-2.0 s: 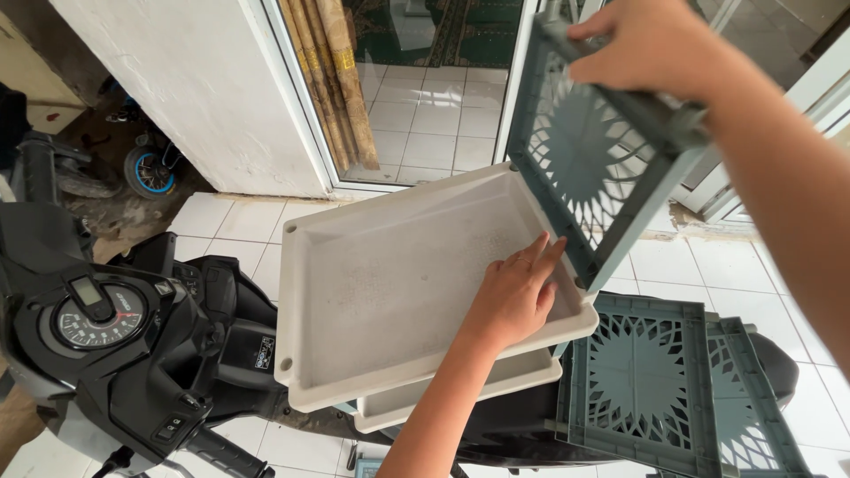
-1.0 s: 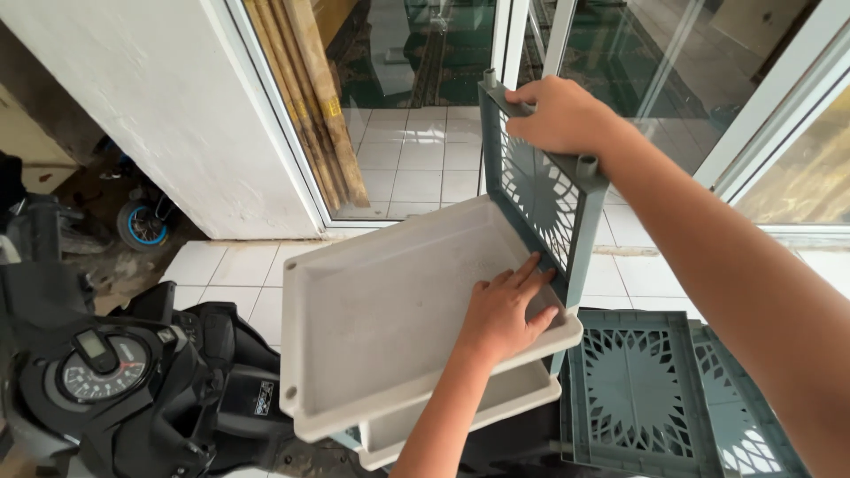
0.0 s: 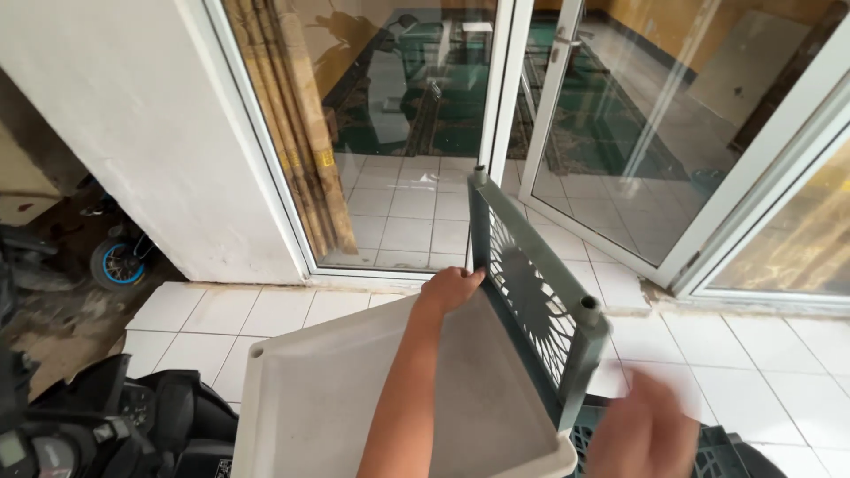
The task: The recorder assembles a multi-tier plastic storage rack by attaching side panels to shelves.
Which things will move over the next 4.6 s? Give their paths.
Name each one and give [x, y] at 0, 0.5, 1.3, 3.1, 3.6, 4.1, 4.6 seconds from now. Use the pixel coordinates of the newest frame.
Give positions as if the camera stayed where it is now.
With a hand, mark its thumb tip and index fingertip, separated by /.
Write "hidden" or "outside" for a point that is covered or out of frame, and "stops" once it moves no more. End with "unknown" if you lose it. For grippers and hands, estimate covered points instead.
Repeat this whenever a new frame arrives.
green lattice side panel: [591, 432] [591, 432] [591, 432] outside outside [181, 444] [224, 389]
left hand: [482, 271]/[468, 278] [479, 282]/[473, 289] [487, 313]/[474, 277] unknown
right hand: [619, 376]/[617, 362] [470, 348]/[479, 306] [482, 402]/[485, 352] outside [375, 464]/[278, 477] [227, 322]/[210, 304] [240, 293]/[228, 289]

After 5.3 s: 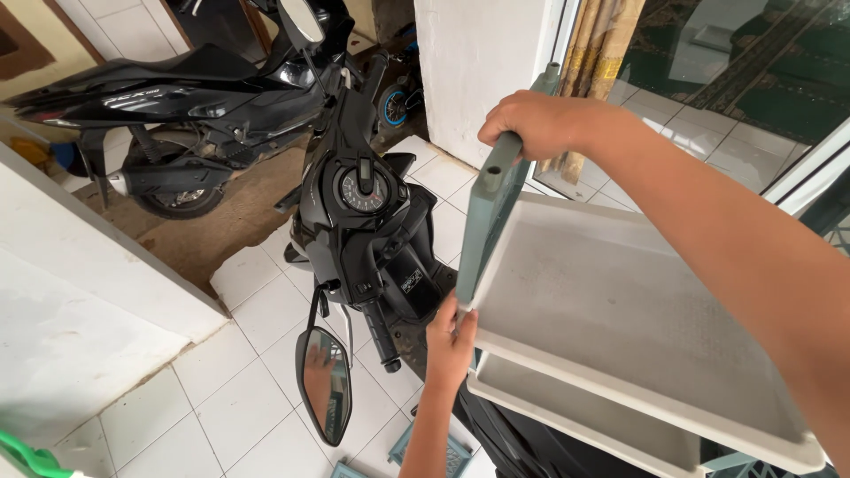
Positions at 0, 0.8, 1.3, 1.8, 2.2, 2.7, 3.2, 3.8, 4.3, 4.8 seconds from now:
green lattice side panel: [497, 206] [486, 209] [501, 212] [489, 214] [469, 204] [486, 200] [479, 209] [481, 202] [476, 199] [480, 205]
left hand: [473, 314]/[462, 282] [465, 303]/[453, 283] [474, 310]/[467, 287] [467, 307]/[458, 282] [462, 310]/[449, 291] [470, 312]/[457, 289] [470, 314]/[461, 293] [486, 305]/[471, 283] [572, 271]/[520, 220] [569, 284]/[513, 223]
right hand: [518, 158]/[516, 143] [504, 161]/[501, 158] [542, 158]/[530, 151] [518, 166]/[513, 162] [475, 172]/[491, 81] [464, 286]/[493, 276] [463, 288]/[488, 272] [511, 176]/[518, 182] [509, 193]/[522, 197] [513, 195]/[527, 202]

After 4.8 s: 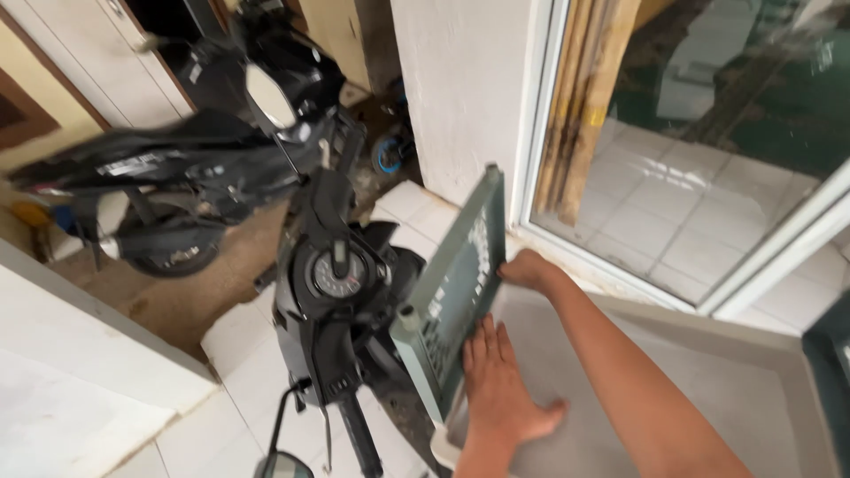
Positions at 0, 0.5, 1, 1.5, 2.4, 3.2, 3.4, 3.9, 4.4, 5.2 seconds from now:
green lattice side panel: [458, 292] [466, 291] [466, 290] [446, 301] [447, 294] [434, 312] [414, 312] stops
left hand: [559, 402]/[491, 324] [562, 407]/[495, 323] [407, 436]/[380, 413] [410, 404]/[436, 393] [395, 414]/[440, 399] [408, 461]/[397, 406] outside outside outside outside
right hand: [499, 272]/[515, 277] [503, 271]/[506, 277] [495, 277]/[510, 292] [433, 398]/[458, 411] [422, 420]/[433, 411] [523, 454]/[532, 472] outside outside outside outside

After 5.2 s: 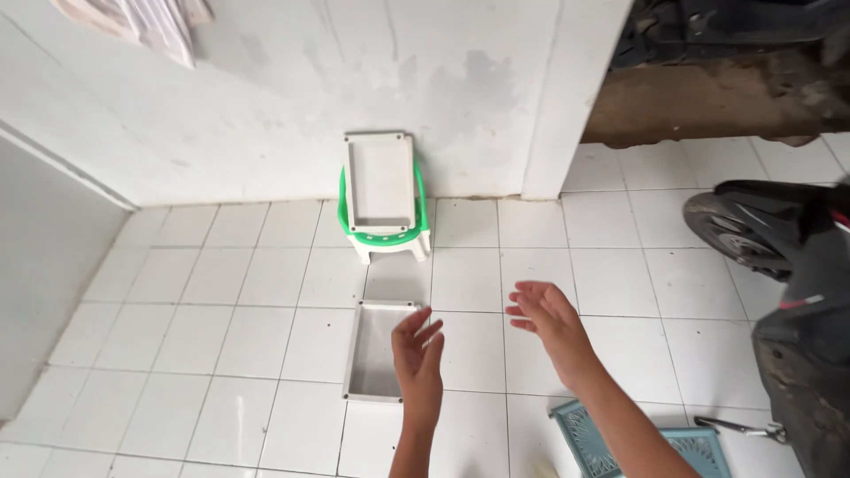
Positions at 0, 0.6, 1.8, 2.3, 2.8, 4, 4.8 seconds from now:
white plastic shelf tray: [380, 182] [380, 182] [430, 148] [536, 188] outside hidden hidden
left hand: [437, 336]/[423, 314] [402, 174]/[397, 171] [395, 224]/[384, 231] unknown
right hand: [525, 298]/[516, 289] [442, 161]/[443, 169] [462, 178]/[469, 185] unknown

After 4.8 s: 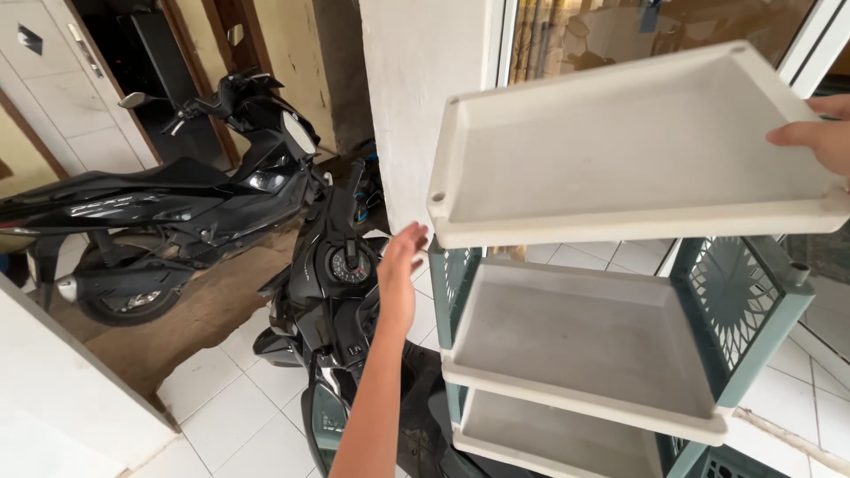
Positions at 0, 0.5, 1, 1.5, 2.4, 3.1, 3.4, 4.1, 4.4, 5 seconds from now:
white plastic shelf tray: [624, 153] [632, 94] [614, 117] [592, 126] [614, 157] [617, 171] [633, 182] [614, 185] [631, 196] [606, 187]
left hand: [410, 241]/[416, 221] [431, 199]/[424, 168] [426, 188]/[424, 168] [424, 189]/[421, 174] [432, 208]/[437, 198] [427, 217]/[434, 197] [437, 220]/[439, 199] [447, 230]/[440, 206] [457, 238]/[443, 210] [458, 242]/[438, 213]
right hand: [768, 144]/[780, 124] [808, 95]/[810, 83] [775, 115]/[819, 87] [749, 129]/[775, 114] [760, 165]/[795, 152] [751, 173]/[782, 160] [768, 177]/[786, 165] [755, 190]/[780, 164] [765, 201]/[787, 170] [516, 261]/[518, 187]

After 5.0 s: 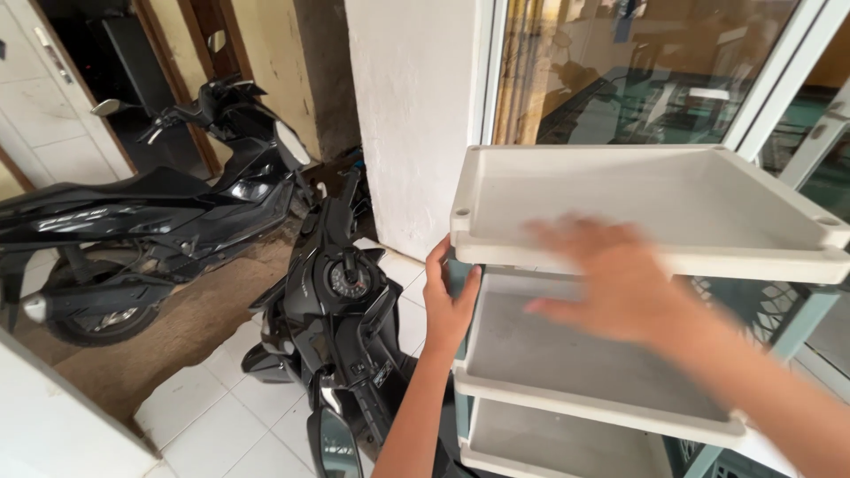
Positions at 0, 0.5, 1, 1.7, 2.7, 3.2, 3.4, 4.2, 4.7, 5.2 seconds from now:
green lattice side panel: [465, 299] [489, 221] [508, 195] [507, 189] [506, 190] [509, 188] [508, 189] [508, 196] stops
white plastic shelf tray: [637, 210] [648, 176] [669, 152] [664, 151] [659, 148] [671, 142] [674, 145] [673, 142] [671, 145] [676, 155]
two-tier plastic rack base: [591, 372] [599, 351] [602, 322] [599, 320] [597, 317] [603, 325] [603, 327] [606, 326] [608, 324] [611, 330]
left hand: [477, 268]/[452, 237] [498, 239]/[482, 223] [546, 190]/[532, 169] [539, 190]/[527, 172] [538, 190]/[525, 172] [544, 190]/[533, 174] [541, 187]/[533, 173] [541, 177]/[538, 170] [541, 175]/[534, 166] [540, 176]/[531, 163]
right hand: [543, 289]/[541, 210] [565, 198]/[555, 159] [618, 153]/[609, 119] [614, 153]/[607, 121] [611, 148]/[608, 117] [623, 134]/[626, 103] [620, 140]/[623, 108] [624, 138]/[627, 106] [623, 147]/[622, 115] [615, 154]/[611, 122]

